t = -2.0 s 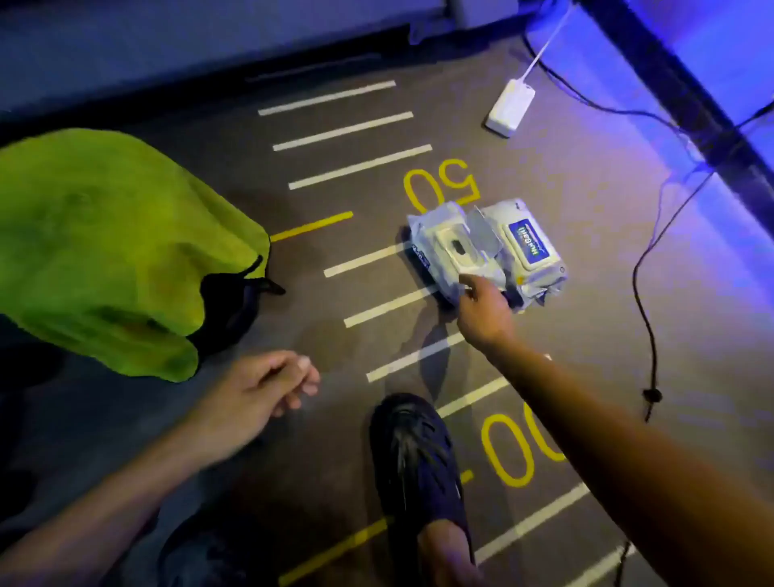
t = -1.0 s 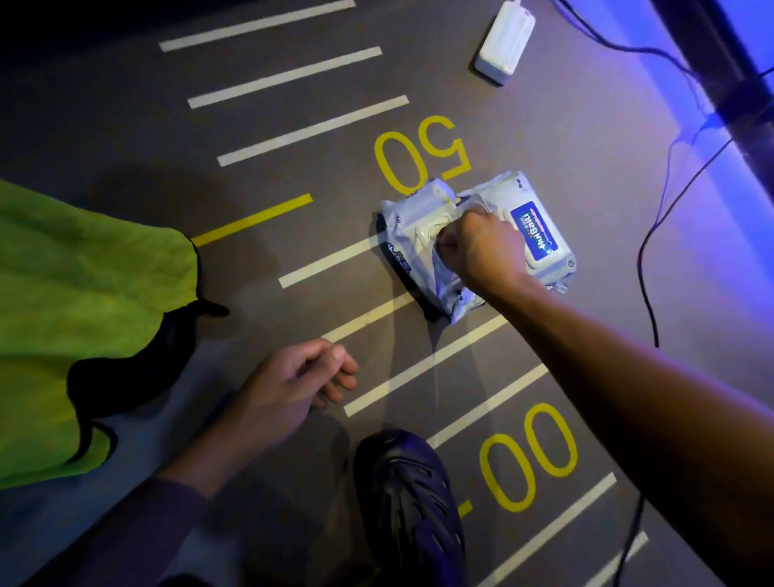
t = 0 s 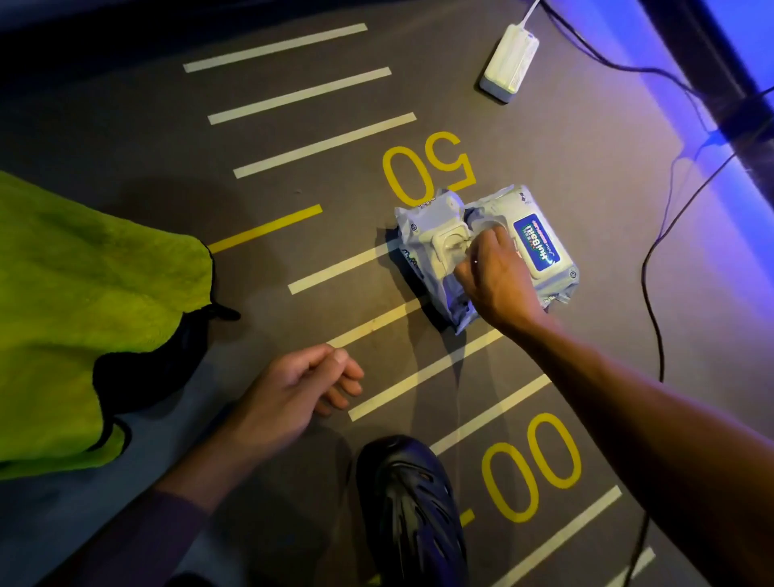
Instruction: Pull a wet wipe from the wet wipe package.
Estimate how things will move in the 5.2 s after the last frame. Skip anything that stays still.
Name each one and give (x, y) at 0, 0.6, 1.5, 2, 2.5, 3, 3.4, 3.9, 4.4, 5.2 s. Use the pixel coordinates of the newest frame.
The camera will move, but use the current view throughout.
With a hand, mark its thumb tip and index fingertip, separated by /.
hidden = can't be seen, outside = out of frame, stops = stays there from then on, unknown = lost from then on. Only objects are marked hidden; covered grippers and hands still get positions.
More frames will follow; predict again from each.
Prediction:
white wet wipe: (457, 246) (462, 253) (454, 247) (468, 250) (472, 251) (474, 250) (480, 247) (494, 243) (500, 242) (483, 228)
left hand: (338, 354)/(360, 377) (346, 361)/(367, 381) (432, 297)/(439, 301) (445, 281)/(444, 254) (462, 273)/(461, 270) (471, 272)/(461, 282) (462, 263)/(467, 266) (479, 260)/(470, 239) (502, 289)/(492, 252) (482, 253)/(483, 248)
right hand: (458, 253)/(475, 255) (464, 248)/(471, 255) (461, 240)/(460, 253) (488, 242)/(481, 251) (497, 240)/(498, 244) (470, 253)/(497, 270) (507, 250)/(494, 266) (536, 239)/(520, 266) (532, 237)/(522, 249) (502, 252)/(496, 231)

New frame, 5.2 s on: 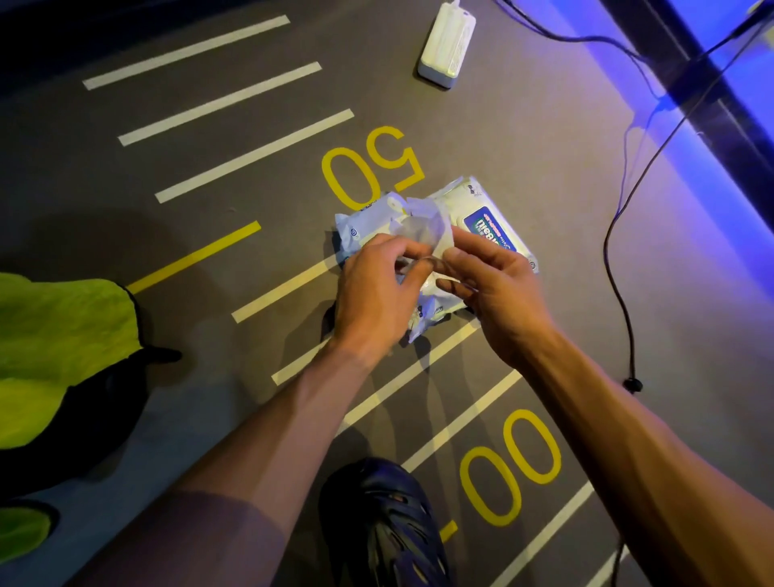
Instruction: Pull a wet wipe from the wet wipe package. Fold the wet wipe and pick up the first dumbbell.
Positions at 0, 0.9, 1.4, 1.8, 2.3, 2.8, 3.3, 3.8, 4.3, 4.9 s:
white wet wipe: (426, 232) (404, 242) (406, 258) (317, 267) (265, 339) outside outside outside outside outside
white wet wipe: hidden (445, 264) (502, 221) (433, 208) (409, 234) stops
left hand: (428, 259)/(428, 254) (369, 204)/(356, 218) (393, 245)/(390, 218) (316, 210)/(327, 240) (191, 287)/(240, 340) unknown
right hand: (448, 256)/(439, 234) (464, 258)/(467, 276) (541, 196)/(532, 209) (435, 232)/(419, 221) (339, 316)/(311, 311) outside outside outside outside outside

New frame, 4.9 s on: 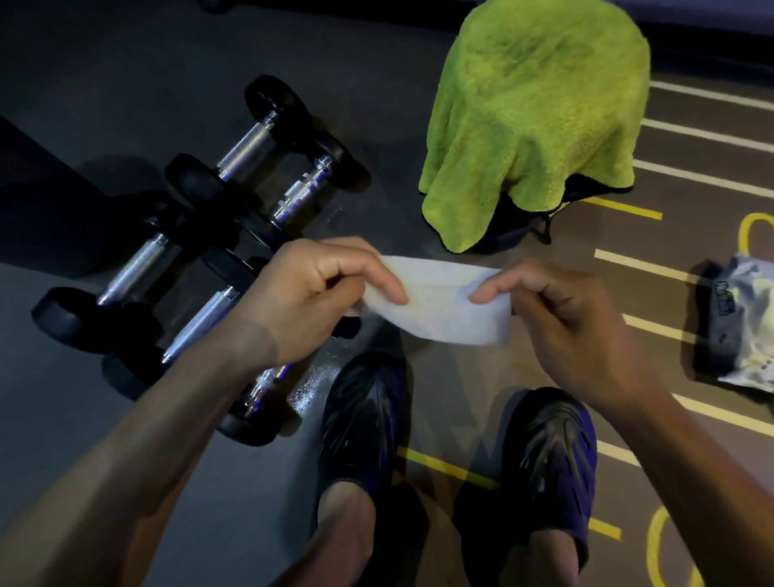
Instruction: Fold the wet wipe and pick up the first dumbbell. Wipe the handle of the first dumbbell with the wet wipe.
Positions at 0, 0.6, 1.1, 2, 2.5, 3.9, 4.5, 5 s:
white wet wipe: (438, 303) (444, 303) (422, 296) (423, 287) (404, 332) (643, 157) (761, 27) outside
small black dumbbell with chrome handle: (267, 382) (267, 382) (267, 382) (267, 382) (267, 382) outside outside hidden
left hand: (353, 287)/(400, 304) (411, 354)/(418, 274) (420, 274)/(428, 267) (401, 277)/(402, 281) (276, 336)/(279, 335) outside outside outside
right hand: (516, 294)/(476, 302) (473, 263)/(472, 222) (472, 257)/(431, 277) (431, 294)/(440, 287) (420, 320)/(414, 321) (740, 164)/(648, 179) outside outside

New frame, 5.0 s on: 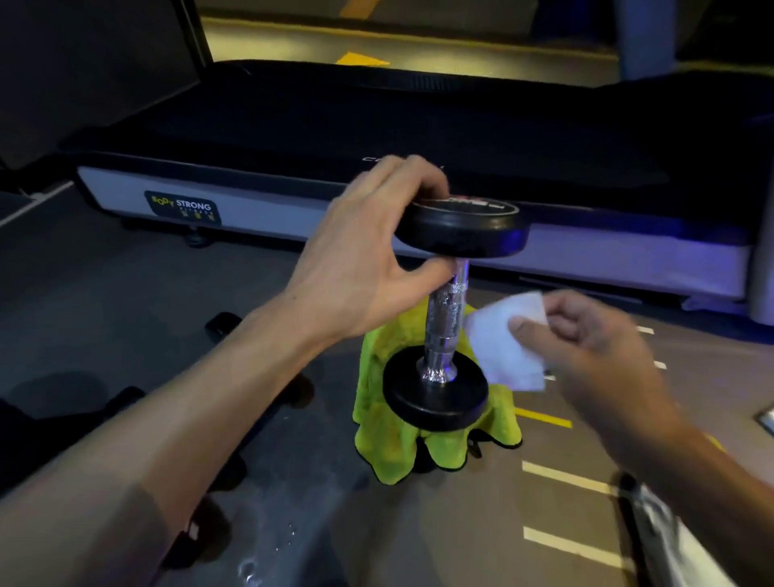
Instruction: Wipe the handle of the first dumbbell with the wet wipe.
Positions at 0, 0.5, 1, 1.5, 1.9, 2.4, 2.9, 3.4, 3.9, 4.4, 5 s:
white wet wipe: (505, 341) (480, 374) (498, 352) (438, 384) (426, 356) (427, 358) (458, 368) (432, 348) (446, 302) (436, 345) (450, 288)
small black dumbbell with chrome handle: (445, 315) (422, 314) (410, 314) (413, 317) (424, 314) (426, 312) (420, 316) (428, 312) (433, 316) (431, 312) (428, 320)
left hand: (456, 259)/(446, 205) (454, 242)/(444, 194) (454, 252)/(449, 196) (455, 240)/(447, 191) (460, 240)/(454, 192) (461, 239)/(455, 192) (457, 242)/(451, 194) (459, 241)/(454, 191) stops
right hand: (514, 323)/(515, 322) (467, 365)/(473, 370) (480, 344)/(494, 343) (470, 402)/(433, 389) (439, 358)/(419, 362) (450, 374)/(421, 371) (478, 368)/(453, 381) (441, 386)/(418, 348) (442, 358)/(431, 310) (422, 373)/(413, 364) (433, 341)/(431, 309)

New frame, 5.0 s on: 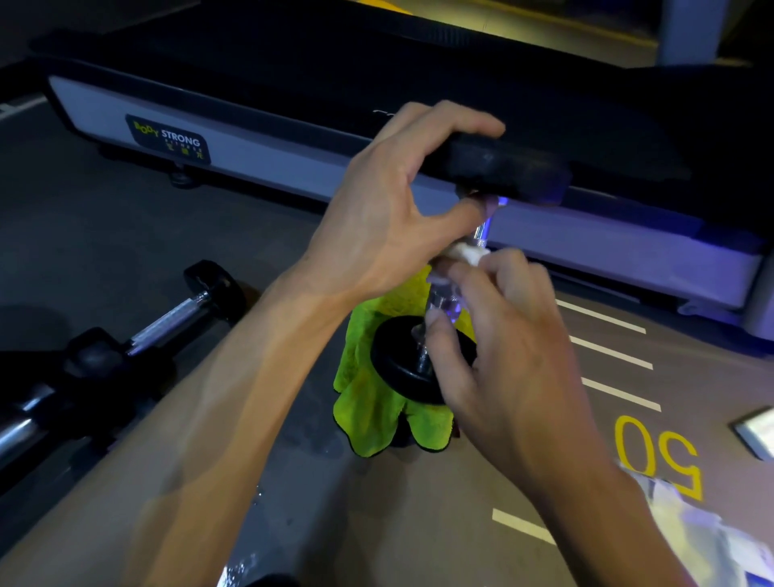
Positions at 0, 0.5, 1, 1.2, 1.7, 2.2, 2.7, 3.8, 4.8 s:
white wet wipe: (464, 255) (478, 224) (482, 213) (469, 253) (483, 208) (474, 241) (484, 234) (442, 304) (433, 337)
left hand: (486, 204)/(492, 136) (462, 196)/(489, 118) (427, 183)/(487, 136) (428, 183)/(490, 138) (433, 183)/(492, 136) (424, 186)/(485, 137) (464, 184)/(493, 143) (466, 183)/(490, 141) (500, 180)/(489, 146)
right hand: (437, 313)/(438, 277) (448, 297)/(463, 230) (453, 306)/(455, 225) (443, 336)/(432, 263) (448, 310)/(463, 225) (455, 345)/(454, 258) (469, 330)/(465, 241) (435, 369)/(410, 320) (445, 356)/(421, 353)

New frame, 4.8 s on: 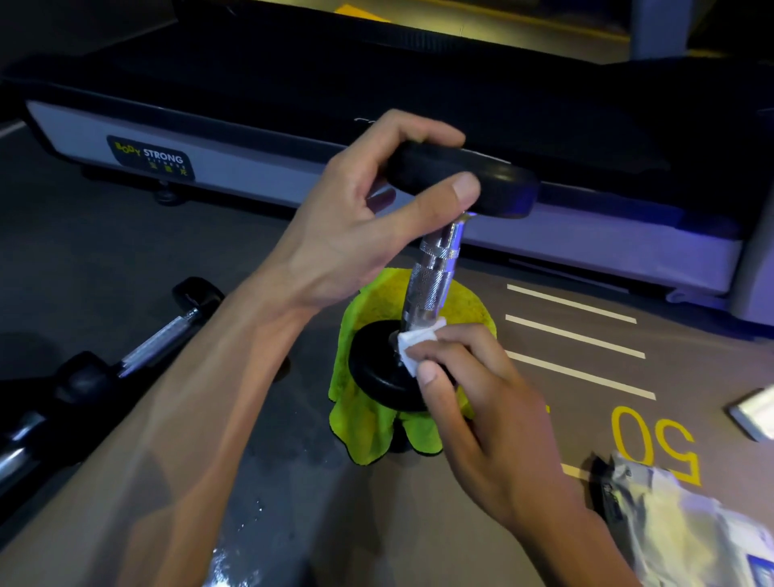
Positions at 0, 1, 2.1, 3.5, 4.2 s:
white wet wipe: (418, 343) (414, 338) (440, 245) (440, 228) (451, 243)
left hand: (470, 186)/(459, 152) (454, 185)/(446, 149) (455, 176)/(449, 142) (438, 154)/(458, 149) (428, 149)/(453, 144)
right hand: (430, 361)/(408, 359) (435, 368)/(403, 342) (438, 310)/(433, 254) (415, 307)/(428, 239) (441, 316)/(456, 243)

